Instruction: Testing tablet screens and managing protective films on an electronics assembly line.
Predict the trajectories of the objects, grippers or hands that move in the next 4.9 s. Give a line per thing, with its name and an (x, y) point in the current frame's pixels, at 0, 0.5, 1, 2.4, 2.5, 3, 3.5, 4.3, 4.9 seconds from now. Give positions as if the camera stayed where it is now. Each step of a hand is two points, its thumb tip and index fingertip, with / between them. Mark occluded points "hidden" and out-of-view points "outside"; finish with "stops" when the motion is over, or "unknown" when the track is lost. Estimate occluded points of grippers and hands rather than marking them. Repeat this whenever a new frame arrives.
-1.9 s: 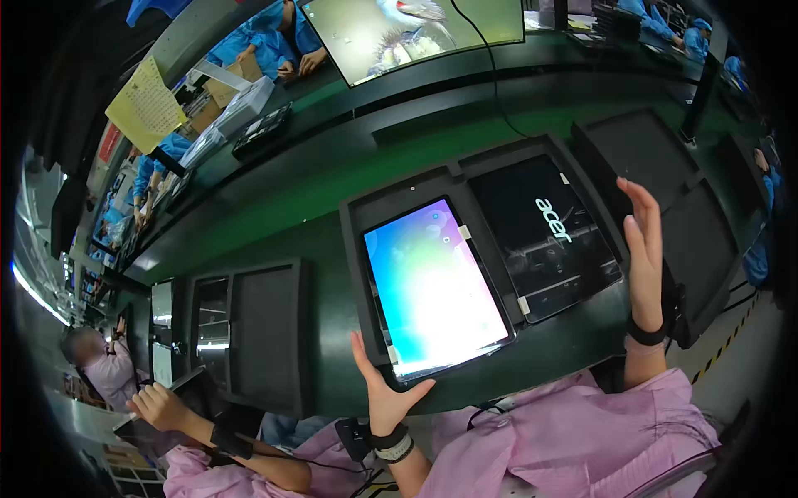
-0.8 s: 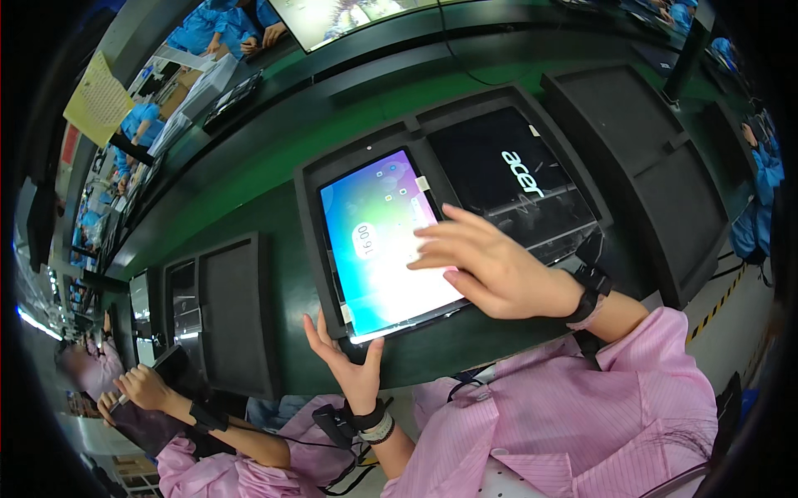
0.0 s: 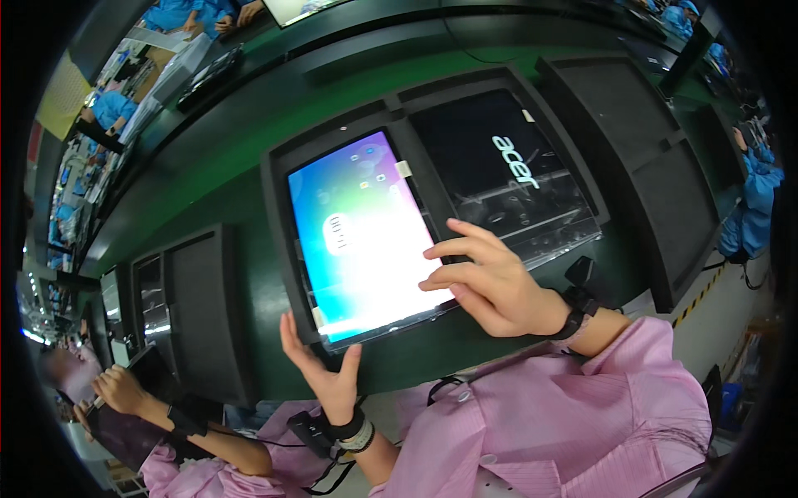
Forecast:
left hand: (357, 343)/(285, 317) (360, 343)/(285, 315) (360, 345)/(285, 316) (360, 344)/(305, 313) (360, 342)/(307, 311) unknown
right hand: (454, 283)/(439, 281) (460, 278)/(442, 277) (465, 277)/(442, 274) (446, 158)/(402, 154) (430, 146)/(389, 148) (389, 132)/(354, 132) (393, 134)/(363, 138) (409, 264)/(365, 283) (402, 277)/(360, 289)

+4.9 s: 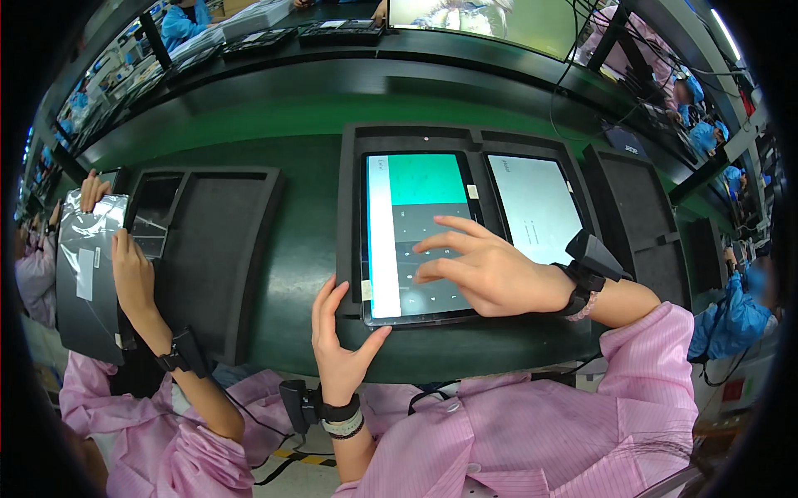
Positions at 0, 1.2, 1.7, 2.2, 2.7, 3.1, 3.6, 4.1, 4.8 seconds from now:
right hand: (462, 274)/(426, 273) (449, 199)/(416, 198) (453, 238)/(421, 242) (449, 293)/(424, 300) (448, 293)/(426, 293) (485, 197)/(457, 187) (451, 158)/(424, 150) (439, 177)/(409, 176) (447, 219)/(409, 209)

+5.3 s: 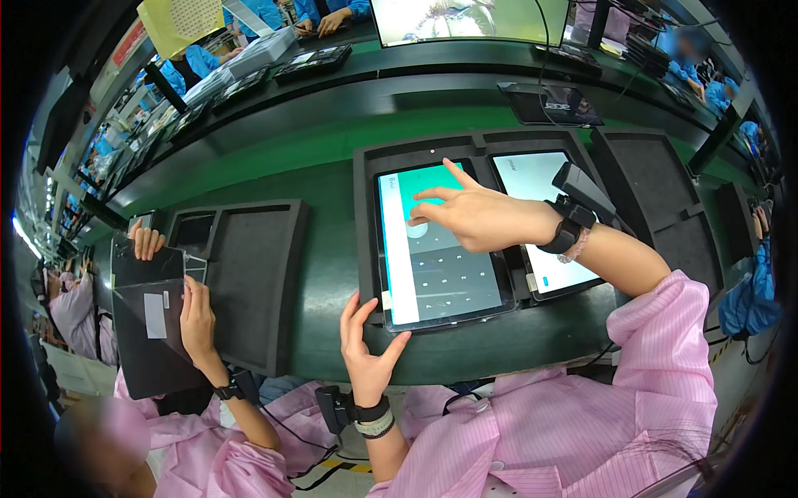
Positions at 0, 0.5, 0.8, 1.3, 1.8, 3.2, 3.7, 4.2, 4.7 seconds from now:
tablet with calculator and dark menu screen: (439, 243) (439, 243) (439, 243) (439, 243) (439, 243) (439, 243) (439, 243) (442, 240) (447, 229)
right hand: (462, 222)/(421, 215) (461, 250)/(432, 252) (459, 288)/(435, 288) (468, 275)/(449, 280) (496, 156)/(466, 148) (470, 163)/(446, 148) (617, 209)/(613, 186) (608, 219)/(610, 203) (612, 222)/(613, 210)

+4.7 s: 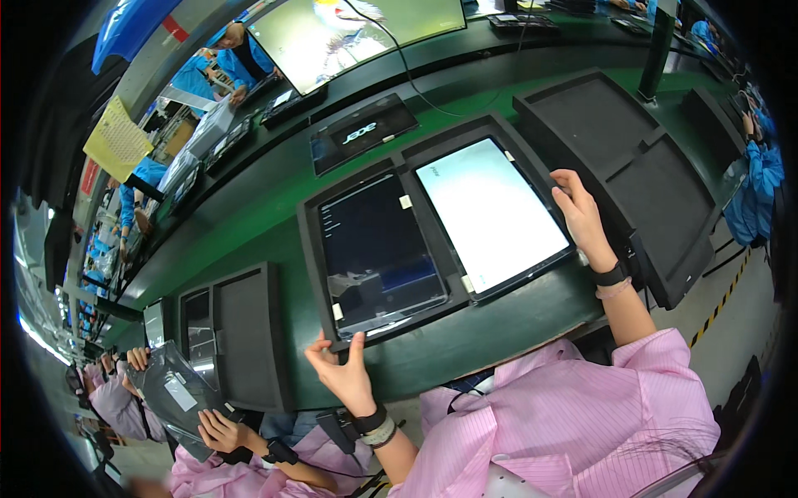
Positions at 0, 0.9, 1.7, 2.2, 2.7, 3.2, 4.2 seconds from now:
tablet with pale welcome screen and clear film: (491, 214) (491, 214) (488, 242) (408, 139) (430, 138) (439, 144) (417, 141)
black foam two-slot tray: (431, 230) (412, 262) stops
tablet with calculator and dark menu screen: (379, 255) (349, 283) stops
left hand: (355, 334)/(329, 343) (425, 340)/(451, 333) (494, 352)/(475, 318) (258, 234)/(256, 194) (291, 215)/(308, 183) (305, 219)/(316, 197) (255, 237)/(264, 219)
right hand: (556, 189)/(556, 175) (556, 229)/(547, 214) (549, 204)/(531, 212) (512, 100)/(494, 84) (509, 99)/(496, 86) (524, 95)/(510, 86) (500, 100)/(487, 85)

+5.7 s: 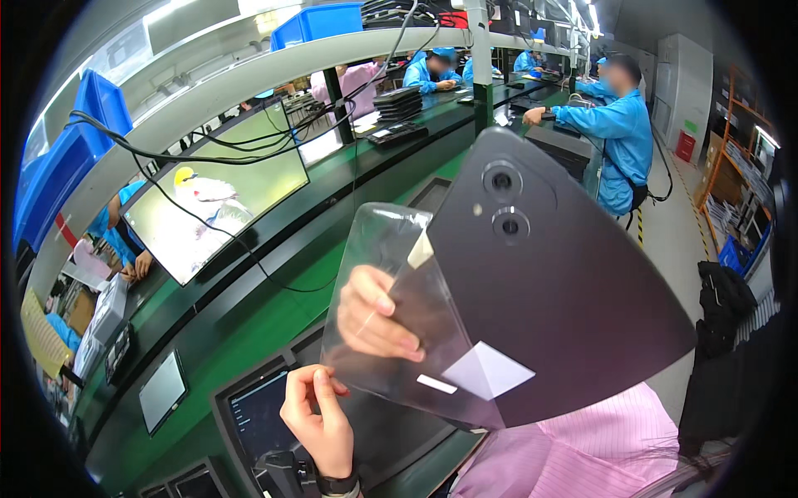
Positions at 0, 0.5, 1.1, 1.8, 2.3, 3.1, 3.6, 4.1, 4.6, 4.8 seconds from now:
tablet with pale welcome screen and clear film: (536, 286) (544, 294) (269, 317) (290, 363) (316, 369) (285, 350) (279, 338) (215, 365) (222, 371) (228, 398)
left hand: (324, 369)/(335, 375) (272, 407)/(281, 404) (194, 425)/(189, 415) (243, 388)/(240, 370) (277, 399)/(254, 361) (260, 391)/(195, 344) (235, 378)/(228, 357) (179, 400)/(185, 377) (193, 391)/(207, 374) (238, 384)/(250, 381)
right hand: (450, 254)/(425, 281) (446, 237)/(415, 261) (336, 262)/(321, 247) (320, 254)/(298, 268) (345, 261)/(332, 244) (334, 220)/(306, 256) (345, 224)/(308, 205) (307, 337)/(298, 329) (321, 341)/(316, 343) (319, 325)/(319, 332)

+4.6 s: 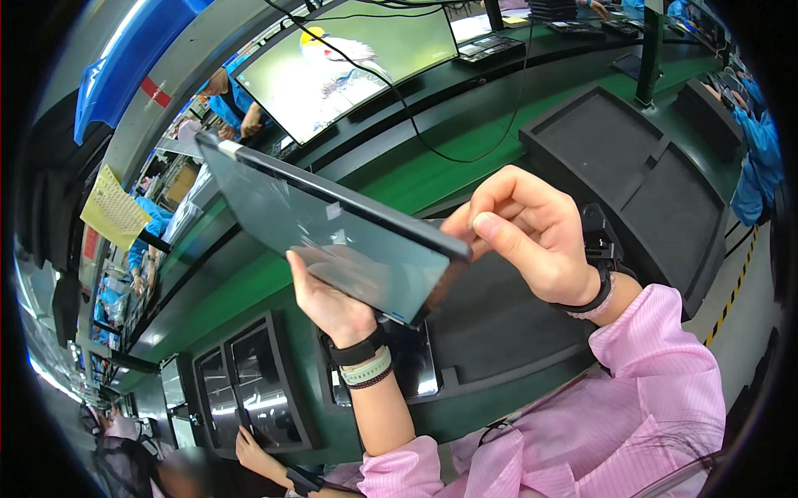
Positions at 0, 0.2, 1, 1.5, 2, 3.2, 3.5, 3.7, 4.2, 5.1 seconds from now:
tablet with pale welcome screen and clear film: (334, 237) (333, 268) (297, 278) (402, 198) (363, 190) (495, 320) (495, 313) (497, 315) stops
left hand: (289, 256)/(311, 238) (347, 253)/(362, 252) (349, 255)/(349, 247) (345, 238)/(364, 213) (311, 244)/(324, 218) (451, 311)/(450, 287) (458, 313)/(449, 288) (453, 316)/(421, 281) (385, 425)/(344, 398) (345, 456)/(325, 443)
right hand: (482, 219)/(473, 220) (482, 198)/(477, 208) (487, 144)/(473, 156) (516, 106)/(494, 110) (429, 269)/(406, 260) (576, 320)/(548, 314) (587, 347)/(570, 302) (579, 315)/(562, 269) (523, 281)/(512, 225) (463, 248)/(436, 249)

